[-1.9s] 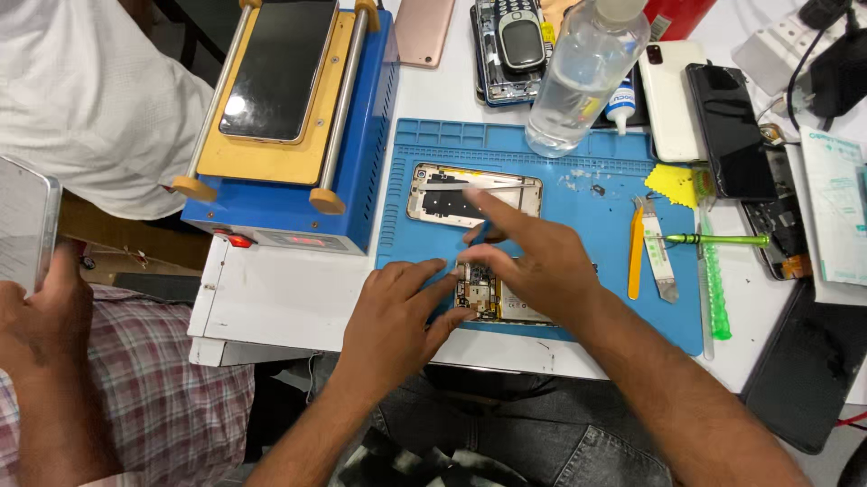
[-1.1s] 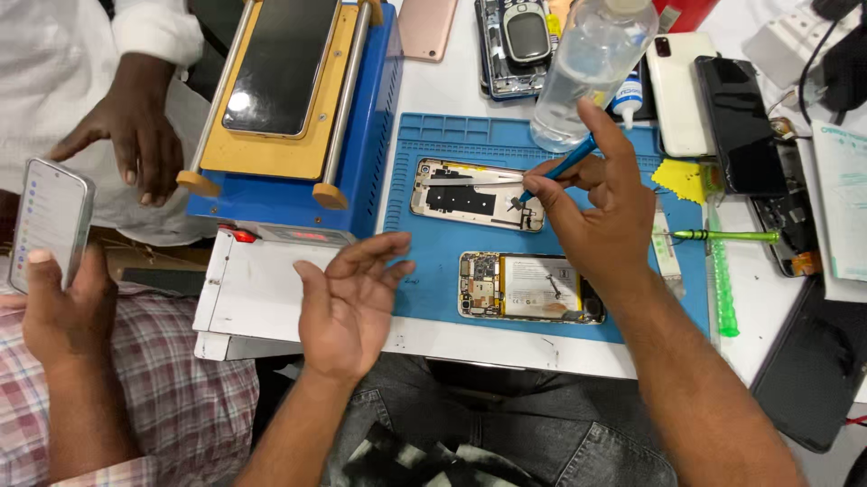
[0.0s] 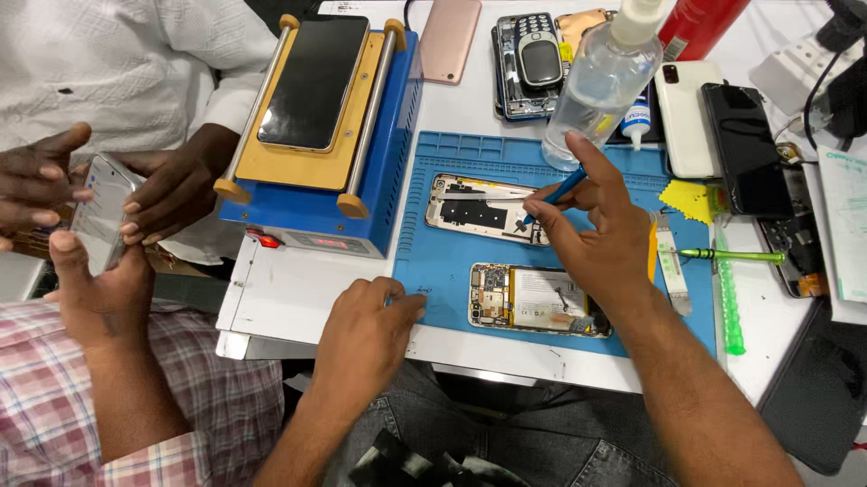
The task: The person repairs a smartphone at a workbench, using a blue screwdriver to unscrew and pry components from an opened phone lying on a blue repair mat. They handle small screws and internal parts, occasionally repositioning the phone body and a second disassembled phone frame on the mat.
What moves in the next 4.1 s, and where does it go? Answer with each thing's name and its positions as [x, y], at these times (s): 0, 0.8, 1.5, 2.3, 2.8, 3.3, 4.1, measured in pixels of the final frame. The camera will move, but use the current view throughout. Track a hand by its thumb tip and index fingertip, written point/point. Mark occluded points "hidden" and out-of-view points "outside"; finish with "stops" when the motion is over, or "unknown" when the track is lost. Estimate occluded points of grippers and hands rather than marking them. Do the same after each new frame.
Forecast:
blue screwdriver: [558, 192] [558, 192] [570, 194] [598, 191] [627, 203] [606, 219] [604, 206]
left hand: [421, 319]/[424, 299] [408, 308]/[395, 306] [478, 231]/[490, 231] [522, 202]/[518, 211] [513, 196]/[516, 217] [517, 199]/[517, 226] [511, 189]/[519, 219]
right hand: [531, 209]/[573, 137] [531, 209]/[572, 138] [541, 213]/[584, 140] [568, 206]/[640, 137] [593, 208]/[666, 180] [572, 222]/[637, 195] [571, 213]/[640, 174]

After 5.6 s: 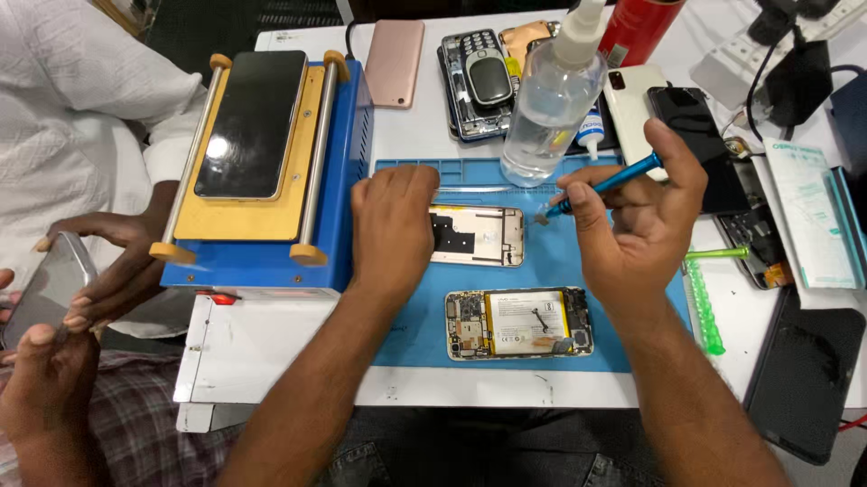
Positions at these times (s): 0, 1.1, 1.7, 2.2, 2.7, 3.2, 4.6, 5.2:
blue screwdriver: [604, 184] [565, 186] [577, 183] [565, 187] [560, 186] [565, 200] [616, 242] [578, 239]
metal tweezers: [463, 189] [436, 188] stops
small metal bracket: [542, 219] [510, 235] hidden hidden hidden hidden [507, 245] hidden
left hand: [420, 197]/[432, 189] [509, 253]/[503, 238] [511, 282]/[511, 271] [474, 245]/[477, 237] [473, 253]/[483, 245] [499, 282]/[497, 273] [502, 245]/[491, 244] [480, 246]/[479, 246]
right hand: [577, 188]/[647, 143] [554, 192]/[594, 125] [564, 189]/[606, 124] [550, 196]/[589, 131] [540, 202]/[580, 136] [551, 228]/[573, 157] [595, 245]/[648, 194] [570, 250]/[572, 227]

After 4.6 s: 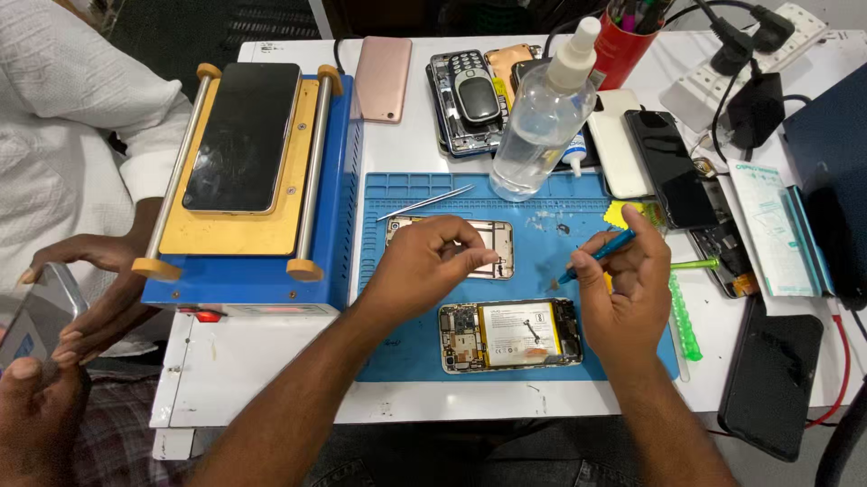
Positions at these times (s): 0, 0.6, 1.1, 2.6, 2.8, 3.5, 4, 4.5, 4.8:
blue screwdriver: [597, 254] [560, 252] [553, 256] stops
small metal bracket: [493, 257] hidden hidden [481, 254] [480, 254] [482, 261] [474, 271] [476, 283] [474, 301]
left hand: [489, 258]/[477, 256] [467, 258]/[466, 258] [469, 250]/[465, 250] [468, 251]/[470, 260] [466, 250]/[471, 257] [477, 258]/[480, 257] [468, 269]/[474, 239] [469, 284]/[478, 238] [460, 344]/[437, 292]
right hand: [577, 257]/[626, 209] [553, 262]/[555, 239] [536, 329]/[540, 316] [493, 261]/[493, 248] [495, 263]/[492, 250] [486, 272]/[480, 237] [487, 275]/[482, 264] [488, 295]/[486, 288] [479, 303]/[484, 300]

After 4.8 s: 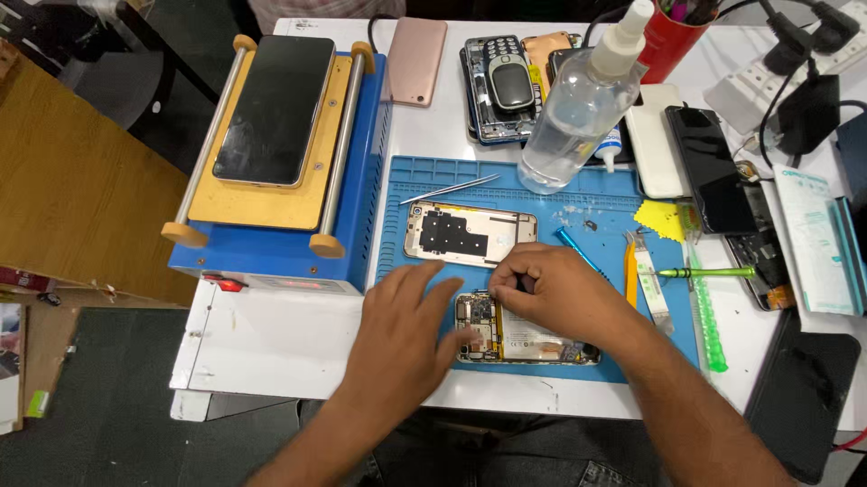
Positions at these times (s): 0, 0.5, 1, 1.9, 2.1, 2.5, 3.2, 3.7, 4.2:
blue screwdriver: [577, 250] [577, 250] [577, 250] [577, 250] [577, 250] [576, 242] [600, 195] [594, 186] [580, 190]
left hand: [474, 335]/[454, 281] [493, 370]/[455, 299] [498, 378]/[464, 293] [498, 392]/[482, 299] [497, 391]/[479, 300] [496, 390]/[476, 302] [490, 389]/[475, 299] stops
right hand: [495, 295]/[500, 293] [492, 300]/[494, 295] [492, 296]/[493, 290] [539, 245]/[536, 244] [540, 244]/[538, 240] [557, 260]/[574, 242] [575, 196]/[613, 145] [547, 206]/[579, 154] [538, 215]/[561, 161]

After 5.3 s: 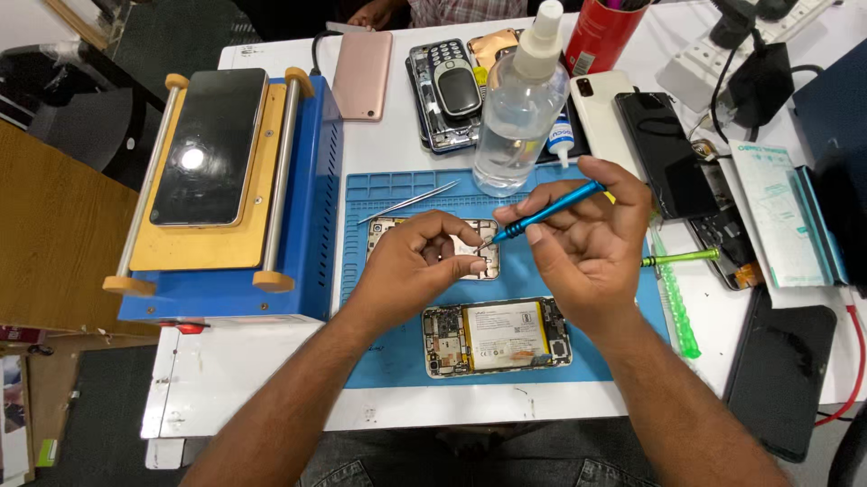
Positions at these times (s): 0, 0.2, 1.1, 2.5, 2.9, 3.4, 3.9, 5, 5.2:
blue screwdriver: [547, 212] [544, 214] [532, 232] [480, 272] [475, 279] [473, 286] [472, 293] [458, 293] [455, 292]
left hand: [484, 270]/[477, 247] [483, 268]/[475, 251] [479, 259]/[469, 254] [455, 308]/[451, 301] [456, 309]/[451, 301] [453, 307]/[451, 297] [455, 309]/[449, 295] [448, 308]/[443, 297] [442, 304]/[442, 291]
right hand: [535, 234]/[582, 172] [532, 236]/[578, 170] [512, 251]/[557, 202] [475, 295]/[476, 250] [477, 300]/[468, 259] [473, 308]/[445, 266] [482, 302]/[456, 246] [469, 308]/[442, 256] [459, 315]/[437, 268]

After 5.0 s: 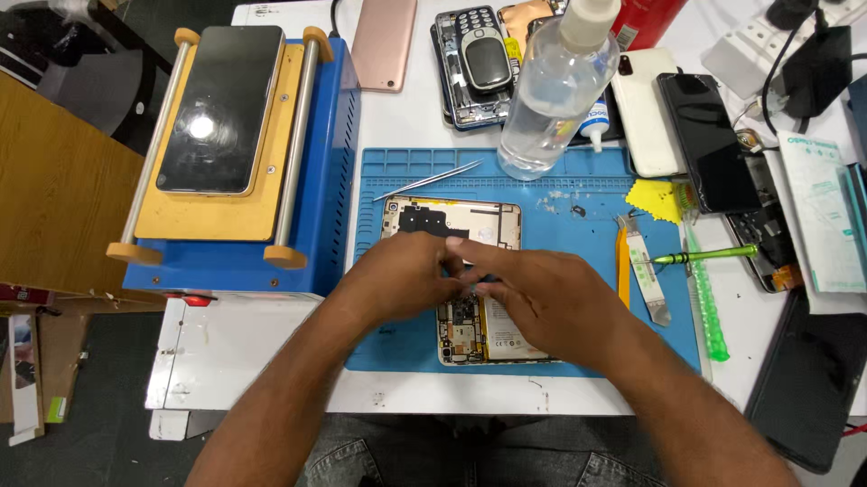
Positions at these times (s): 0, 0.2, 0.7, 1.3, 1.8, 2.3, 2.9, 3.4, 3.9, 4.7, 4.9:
blue screwdriver: [473, 279] [470, 278] [467, 277] [543, 227] [542, 220] [597, 228] [583, 243] [567, 242] [568, 247] [572, 238] [517, 259]
left hand: [459, 293]/[454, 281] [453, 289]/[454, 275] [452, 287]/[450, 276] [454, 240]/[457, 242] [461, 240]/[459, 244] [491, 241]/[493, 240] [484, 225]/[487, 247] [483, 226]/[488, 245] [481, 224]/[487, 243] [475, 209]/[497, 234] [450, 184]/[468, 197]
right hand: [482, 295]/[458, 239] [472, 301]/[452, 251] [478, 298]/[451, 244] [511, 241]/[564, 158] [513, 236]/[569, 151] [555, 238]/[676, 174] [540, 248]/[645, 195] [530, 247]/[616, 205] [531, 249]/[615, 210] [531, 251]/[623, 184] [496, 279]/[529, 205]

